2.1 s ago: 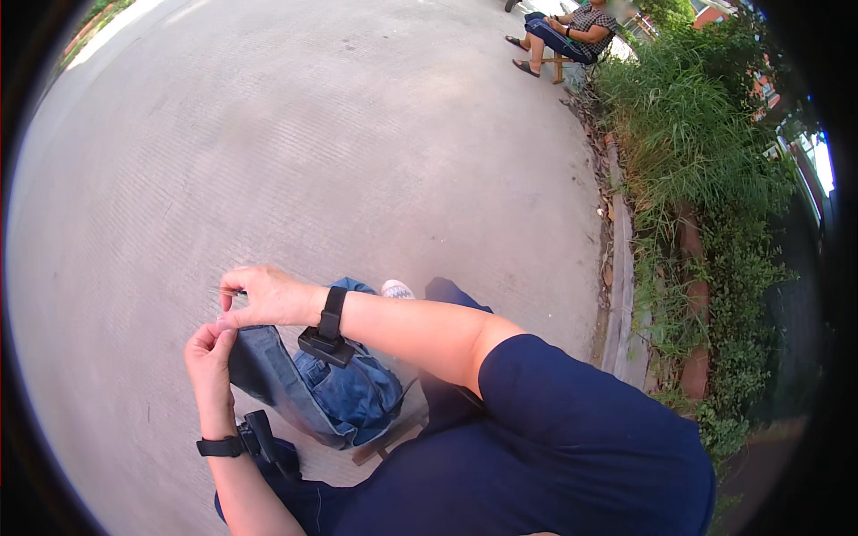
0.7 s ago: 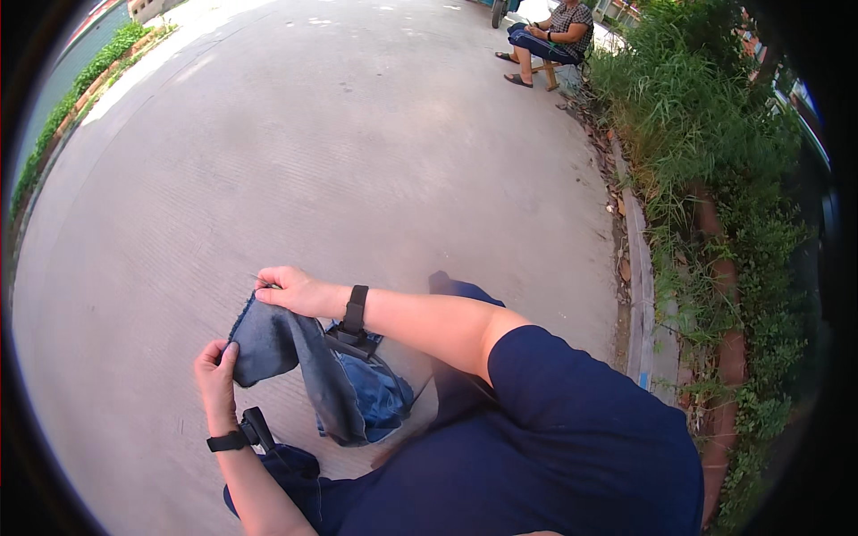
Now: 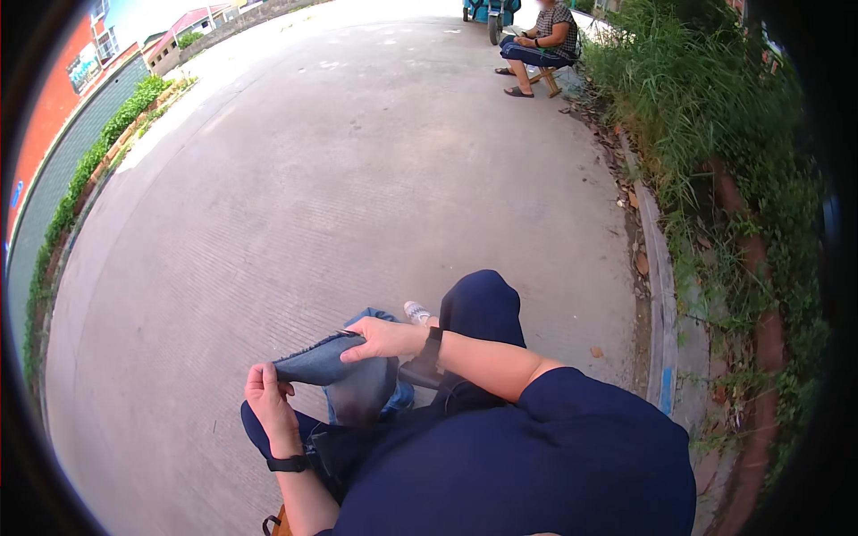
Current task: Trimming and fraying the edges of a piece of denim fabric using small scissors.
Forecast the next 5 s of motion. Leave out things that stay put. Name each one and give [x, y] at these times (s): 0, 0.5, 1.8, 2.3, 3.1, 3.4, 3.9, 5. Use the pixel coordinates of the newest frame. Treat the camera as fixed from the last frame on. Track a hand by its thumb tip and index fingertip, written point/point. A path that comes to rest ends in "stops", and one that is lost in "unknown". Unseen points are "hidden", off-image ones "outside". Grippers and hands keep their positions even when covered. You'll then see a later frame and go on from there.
blue denim jeans with frayed edge: [346, 375] [360, 413] [343, 401] [346, 402] [322, 393] [314, 400] [325, 479] [359, 464]
small thread scissors: [349, 332] [377, 344] [352, 349] [356, 349] [340, 315] [334, 316] [344, 325] [356, 407]
left hand: [264, 363]/[273, 372] [262, 402]/[282, 415] [283, 409]/[291, 401] [286, 407]/[297, 400] [256, 388]/[271, 386] [255, 403]/[269, 396] [252, 461]/[253, 442] [266, 515]/[307, 535]
right hand: [344, 361]/[337, 354] [366, 365]/[356, 361] [339, 362]/[326, 370] [344, 362]/[329, 369] [330, 325]/[316, 337] [330, 328]/[315, 338] [328, 366]/[310, 376] [349, 472]/[306, 467]

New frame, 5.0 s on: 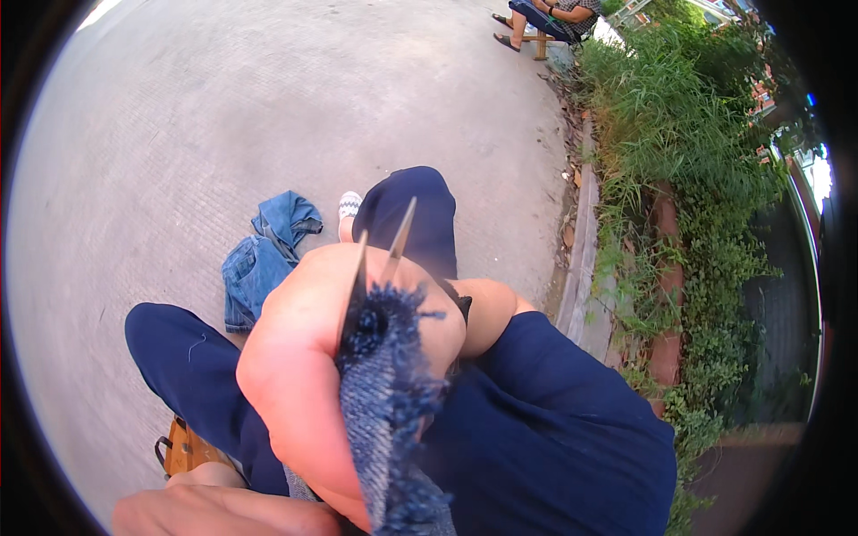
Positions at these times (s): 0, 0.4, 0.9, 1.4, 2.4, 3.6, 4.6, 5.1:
blue denim jeans with frayed edge: [382, 415] [370, 473] [522, 422] [416, 383] [470, 424] [232, 301] [381, 492] [298, 484]
small thread scissors: [373, 275] [328, 286] [466, 245] [386, 229] [419, 216] [281, 149] hidden hidden
right hand: [339, 431]/[240, 428] [356, 418]/[254, 423] [275, 180]/[221, 161] [286, 298]/[227, 282] [287, 225]/[224, 224] [259, 158]/[248, 165] [425, 384]/[413, 414] [307, 436]/[305, 467]

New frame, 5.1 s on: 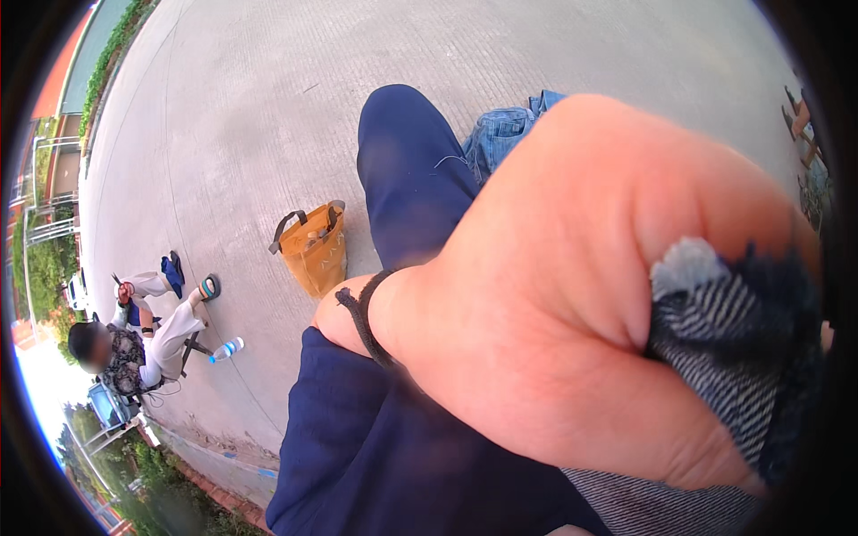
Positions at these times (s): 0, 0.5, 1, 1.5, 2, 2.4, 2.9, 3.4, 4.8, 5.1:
blue denim jeans with frayed edge: [724, 362] [668, 427] [684, 482] [727, 434] [556, 185] [574, 169] [573, 135] [501, 115] [497, 71] [497, 63]
small thread scissors: hidden hidden hidden hidden [646, 112] [679, 89] [667, 12] [545, 7] [535, 3] outside
left hand: [740, 328]/[741, 264] [746, 355]/[742, 301] [649, 535]/[659, 506] [651, 234]/[652, 210] [515, 76]/[517, 76] [531, 57]/[546, 62] outside [446, 11]/[452, 17] outside outside/[500, 1]
right hand: [712, 323]/[668, 351] [588, 352]/[539, 382] [680, 528]/outside unknown

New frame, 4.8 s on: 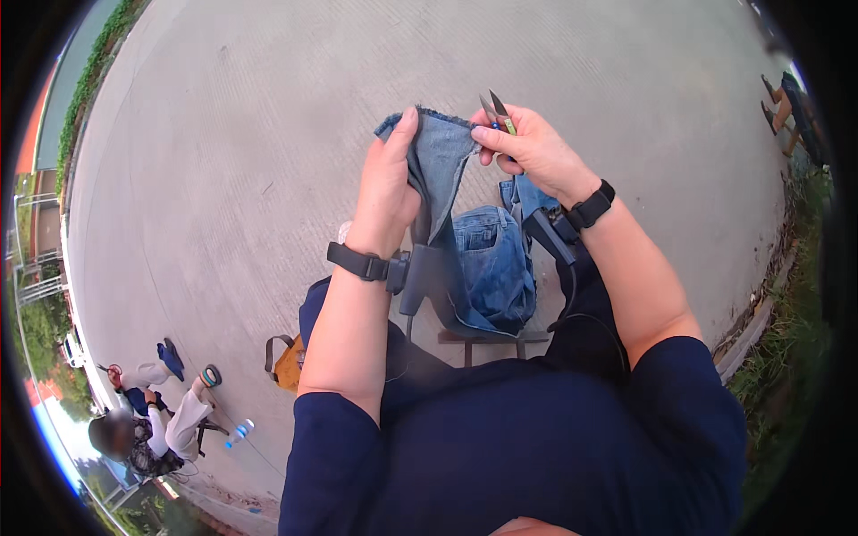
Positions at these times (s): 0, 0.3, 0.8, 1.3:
small thread scissors: [500, 118] [497, 106] [491, 100] [513, 94]
left hand: [415, 117]/[429, 116] [449, 127]/[453, 122] [445, 139]/[448, 132] [425, 122]/[425, 120]
right hand: [477, 133]/[473, 130] [469, 121]/[468, 120] [469, 114]/[459, 112] [486, 102]/[478, 97]

